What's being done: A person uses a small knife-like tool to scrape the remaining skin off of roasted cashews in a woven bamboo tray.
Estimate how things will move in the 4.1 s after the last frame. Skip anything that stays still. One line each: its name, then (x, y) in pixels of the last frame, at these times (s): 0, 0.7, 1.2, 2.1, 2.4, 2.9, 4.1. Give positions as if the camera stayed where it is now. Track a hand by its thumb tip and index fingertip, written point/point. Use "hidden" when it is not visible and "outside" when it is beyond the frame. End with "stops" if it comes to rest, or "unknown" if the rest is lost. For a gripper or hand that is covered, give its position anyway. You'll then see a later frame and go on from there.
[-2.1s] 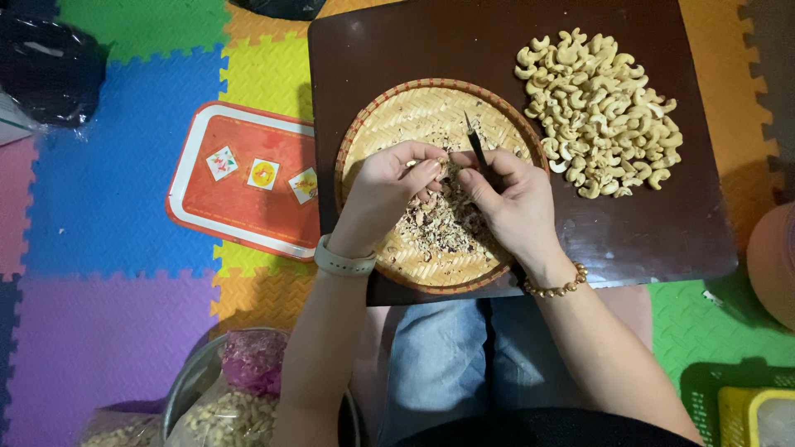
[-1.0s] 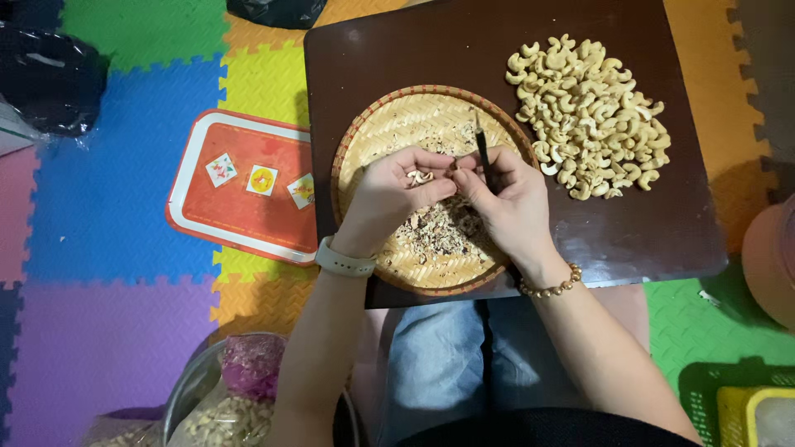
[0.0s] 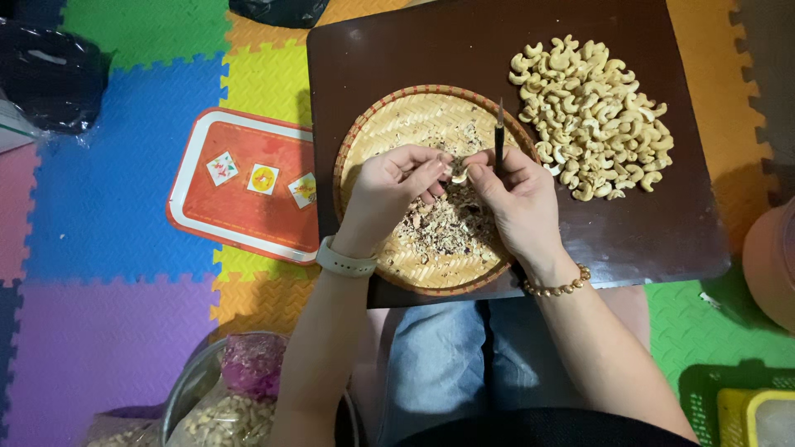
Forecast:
small black-handled knife: (499, 144) (483, 154) (473, 163) (490, 150) (488, 153) (462, 163) (504, 137)
pale cashew piece: (446, 160) (448, 184) (440, 192) (455, 179) (453, 177) hidden hidden
left hand: (439, 166)/(445, 161) (441, 186)/(445, 187) (437, 175)/(444, 185) (444, 186)/(445, 184) (441, 185)/(441, 183) (390, 166)/(394, 147) (418, 179)/(397, 181)
right hand: (471, 165)/(471, 160) (456, 174)/(456, 169) (452, 180)/(450, 177) (465, 171)/(460, 169) (457, 170)/(458, 165) (444, 192)/(447, 176) (468, 174)/(478, 133)

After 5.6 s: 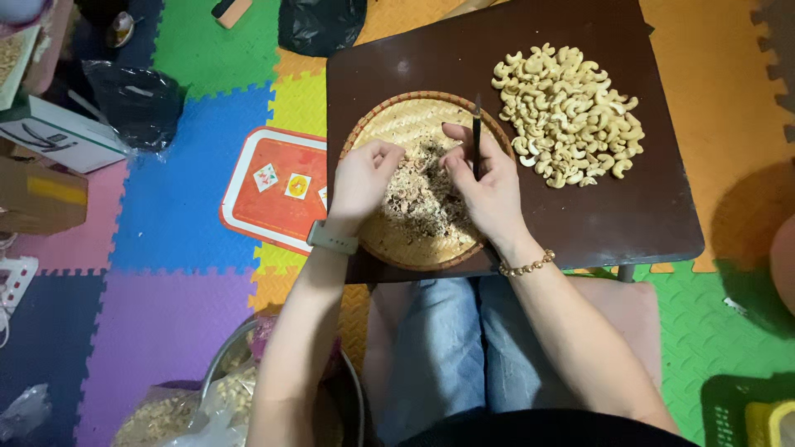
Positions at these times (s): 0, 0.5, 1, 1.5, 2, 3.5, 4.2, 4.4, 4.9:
small black-handled knife: (477, 139) (466, 141) (456, 136) (443, 143) (434, 151) (411, 156) stops
cashew with patches of skin: hidden (419, 153) (424, 149) (418, 142) (415, 151) (403, 141) stops
left hand: (402, 153)/(403, 152) (411, 153)/(415, 150) (417, 149)/(419, 146) (414, 148)/(412, 138) (413, 156)/(414, 144) (396, 147)/(396, 141) (395, 148)/(390, 138) stops
right hand: (449, 159)/(449, 127) (444, 160)/(439, 138) (451, 149)/(435, 145) (450, 157)/(439, 138) (443, 166)/(432, 142) (417, 168)/(413, 134) (418, 163)/(407, 131) stops

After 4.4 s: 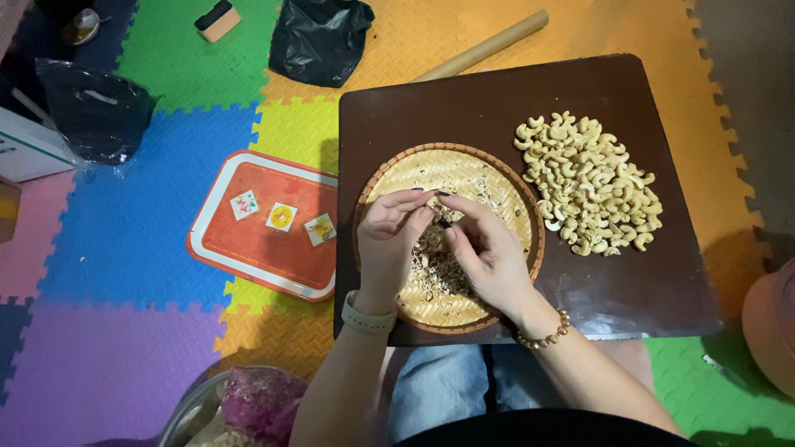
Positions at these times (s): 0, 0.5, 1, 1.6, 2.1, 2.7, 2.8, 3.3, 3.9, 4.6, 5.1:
left hand: (430, 208)/(421, 194) (428, 208)/(417, 198) (430, 205)/(419, 198) (430, 206)/(422, 207) (434, 206)/(429, 208) (432, 208)/(426, 206) (434, 209)/(428, 207) (433, 209)/(425, 207) (428, 209)/(420, 203) (431, 208)/(425, 207) (429, 206)/(420, 202)

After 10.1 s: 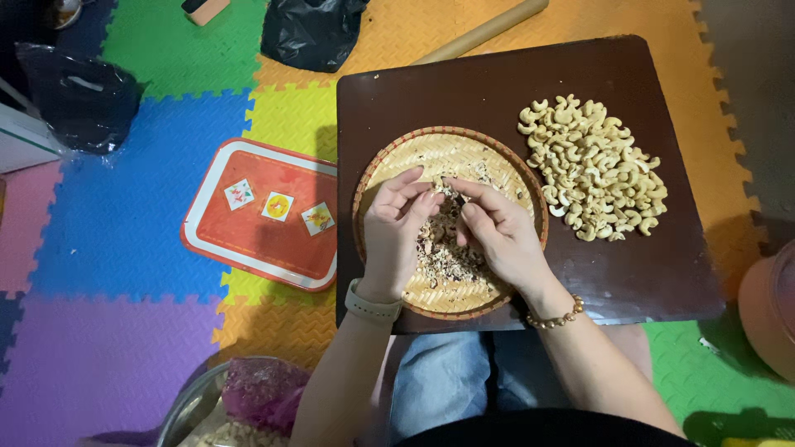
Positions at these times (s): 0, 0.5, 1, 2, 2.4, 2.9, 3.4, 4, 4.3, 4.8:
small black-handled knife: (461, 202) (460, 202) (454, 205) (462, 206) (491, 202) (621, 170) (645, 221) (581, 244) (540, 252) (523, 273)
cashew with patches of skin: (439, 186) (437, 184) (436, 182) (439, 196) (475, 207) hidden hidden hidden hidden hidden
left hand: (432, 193)/(424, 174) (434, 196)/(431, 183) (431, 194)/(430, 184) (430, 190)/(428, 197) (463, 209)/(470, 205) (400, 128)/(407, 131) (375, 77)/(372, 75) (414, 143)/(416, 145) (429, 228)/(429, 226) (446, 259)/(445, 251)
right hand: (468, 206)/(449, 182) (468, 209)/(450, 182) (459, 213)/(444, 180) (452, 218)/(458, 171) (478, 211)/(469, 187) (600, 168)/(596, 145) (619, 228)/(618, 197) (568, 248)/(559, 218) (547, 259)/(533, 223) (529, 285)/(524, 239)

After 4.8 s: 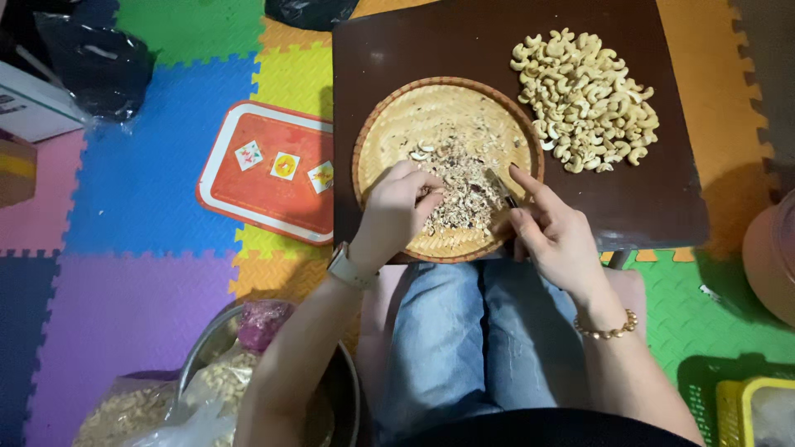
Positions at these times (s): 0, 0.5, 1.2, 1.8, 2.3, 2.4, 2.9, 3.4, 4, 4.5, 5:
small black-handled knife: (511, 202) (521, 204) (523, 204) stops
left hand: (439, 195)/(438, 187) (434, 184)/(438, 176) (439, 194)/(437, 188) (450, 199)/(450, 183) (426, 157)/(430, 149) (430, 153)/(435, 145) (456, 177)/(450, 176) (443, 175)/(443, 172) (422, 161)/(423, 153) (433, 163)/(436, 158) (446, 156)/(447, 153)

